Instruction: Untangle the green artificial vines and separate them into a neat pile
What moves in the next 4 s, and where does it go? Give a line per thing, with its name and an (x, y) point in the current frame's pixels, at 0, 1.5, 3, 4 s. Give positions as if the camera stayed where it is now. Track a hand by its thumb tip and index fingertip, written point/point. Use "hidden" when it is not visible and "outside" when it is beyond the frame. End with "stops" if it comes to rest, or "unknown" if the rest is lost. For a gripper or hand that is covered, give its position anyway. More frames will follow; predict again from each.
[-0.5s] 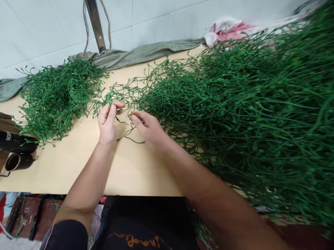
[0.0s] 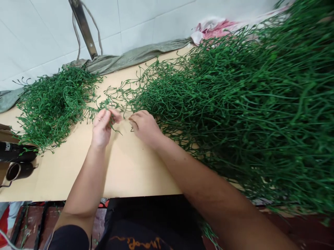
small tangled bunch of green artificial vines: (105, 107) (119, 111) (117, 113) (113, 110)
left hand: (111, 110)/(118, 118) (122, 113)/(120, 117) (126, 115)/(123, 117) (116, 110)/(115, 115)
right hand: (130, 122)/(128, 123) (127, 125)/(128, 124) (129, 120)/(128, 119) (138, 115)/(138, 110)

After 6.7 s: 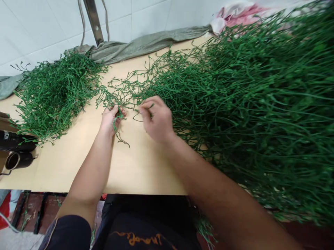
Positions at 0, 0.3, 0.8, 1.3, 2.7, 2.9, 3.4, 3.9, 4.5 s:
small tangled bunch of green artificial vines: (115, 103) (118, 102) (120, 102) hidden (116, 101) (112, 102) (114, 101) (104, 99) (119, 100)
left hand: (118, 105)/(116, 107) (126, 105)/(124, 108) (128, 102)/(125, 110) unknown
right hand: (141, 110)/(138, 112) (139, 108)/(147, 92) (133, 115)/(130, 121) (123, 130)/(124, 137) (128, 120)/(131, 126) (126, 123)/(132, 131) (132, 120)/(129, 125) (131, 127)/(134, 137) (143, 110)/(150, 95)

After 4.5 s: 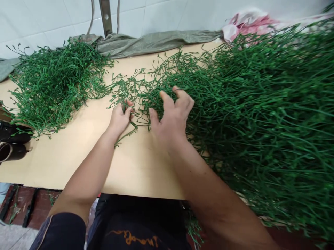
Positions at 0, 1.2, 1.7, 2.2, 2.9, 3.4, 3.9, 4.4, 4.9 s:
small tangled bunch of green artificial vines: (123, 97) (130, 103) (129, 101) (122, 98) (129, 100) (132, 100) (129, 100) (125, 98) (128, 100)
left hand: (132, 108)/(131, 105) (132, 99)/(133, 109) (133, 101)/(126, 106) (123, 99)/(122, 104) (132, 101)/(133, 106) (135, 99)/(137, 108) (131, 96)/(133, 107) (125, 92)/(128, 105) (128, 96)/(130, 107)
right hand: (149, 110)/(157, 95) (136, 119)/(137, 125) (146, 111)/(144, 117) (131, 130)/(130, 139) (145, 111)/(150, 102) (138, 116)/(139, 122) (147, 110)/(143, 116) (124, 136)/(125, 144) unknown

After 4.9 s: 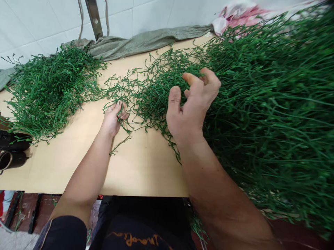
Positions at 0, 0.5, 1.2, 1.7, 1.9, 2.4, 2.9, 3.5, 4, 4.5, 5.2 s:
small tangled bunch of green artificial vines: (121, 101) (129, 104) (123, 103) (114, 102) (109, 99) (122, 102) (111, 96) (123, 101) (126, 102) (115, 99) (126, 104)
left hand: (121, 98)/(123, 108) (134, 105)/(131, 113) (119, 99)/(127, 108) unknown

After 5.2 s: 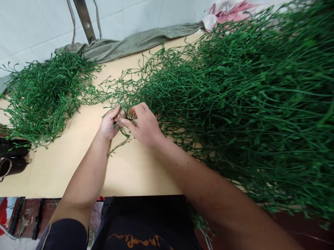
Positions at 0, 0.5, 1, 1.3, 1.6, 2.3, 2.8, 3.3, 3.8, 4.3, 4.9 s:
small tangled bunch of green artificial vines: (121, 106) (117, 103) (121, 104) (117, 103) (122, 103) (108, 101) (114, 103) (121, 105) (123, 105) (113, 102) (121, 104)
left hand: (117, 104)/(117, 118) (112, 101)/(112, 115) (116, 102)/(114, 117) (112, 101)/(112, 115) (117, 104)/(114, 119) (103, 97)/(104, 112) (113, 101)/(110, 117) (121, 103)/(115, 116) (126, 103)/(121, 117) (115, 99)/(113, 113) (123, 103)/(120, 118)
right hand: (122, 119)/(131, 118) (131, 114)/(135, 119) (130, 115)/(135, 121) (127, 118)/(131, 121) (130, 114)/(133, 111) (134, 116)/(133, 119) (141, 103)/(141, 105) (133, 111)/(132, 114) (132, 113)/(135, 118) (165, 88)/(163, 82) (130, 113)/(130, 117)

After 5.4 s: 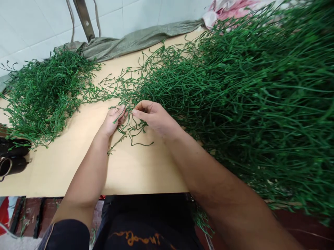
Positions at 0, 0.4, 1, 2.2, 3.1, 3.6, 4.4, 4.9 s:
small tangled bunch of green artificial vines: (125, 104) (127, 106) (125, 102) (118, 100) (102, 96) (117, 98) (125, 104) (123, 100)
left hand: (127, 103)/(121, 118) (132, 105)/(124, 118) (126, 99)/(122, 113) (119, 95)/(118, 110) (103, 92)/(110, 107) (122, 100)/(122, 110) (131, 106)/(127, 115) (126, 100)/(125, 112)
right hand: (132, 113)/(135, 115) (136, 122)/(141, 124) (133, 131)/(145, 133) (126, 117)/(130, 119) (120, 138)/(126, 147) (145, 101)/(145, 95) (132, 114)/(138, 119) (139, 102)/(143, 109)

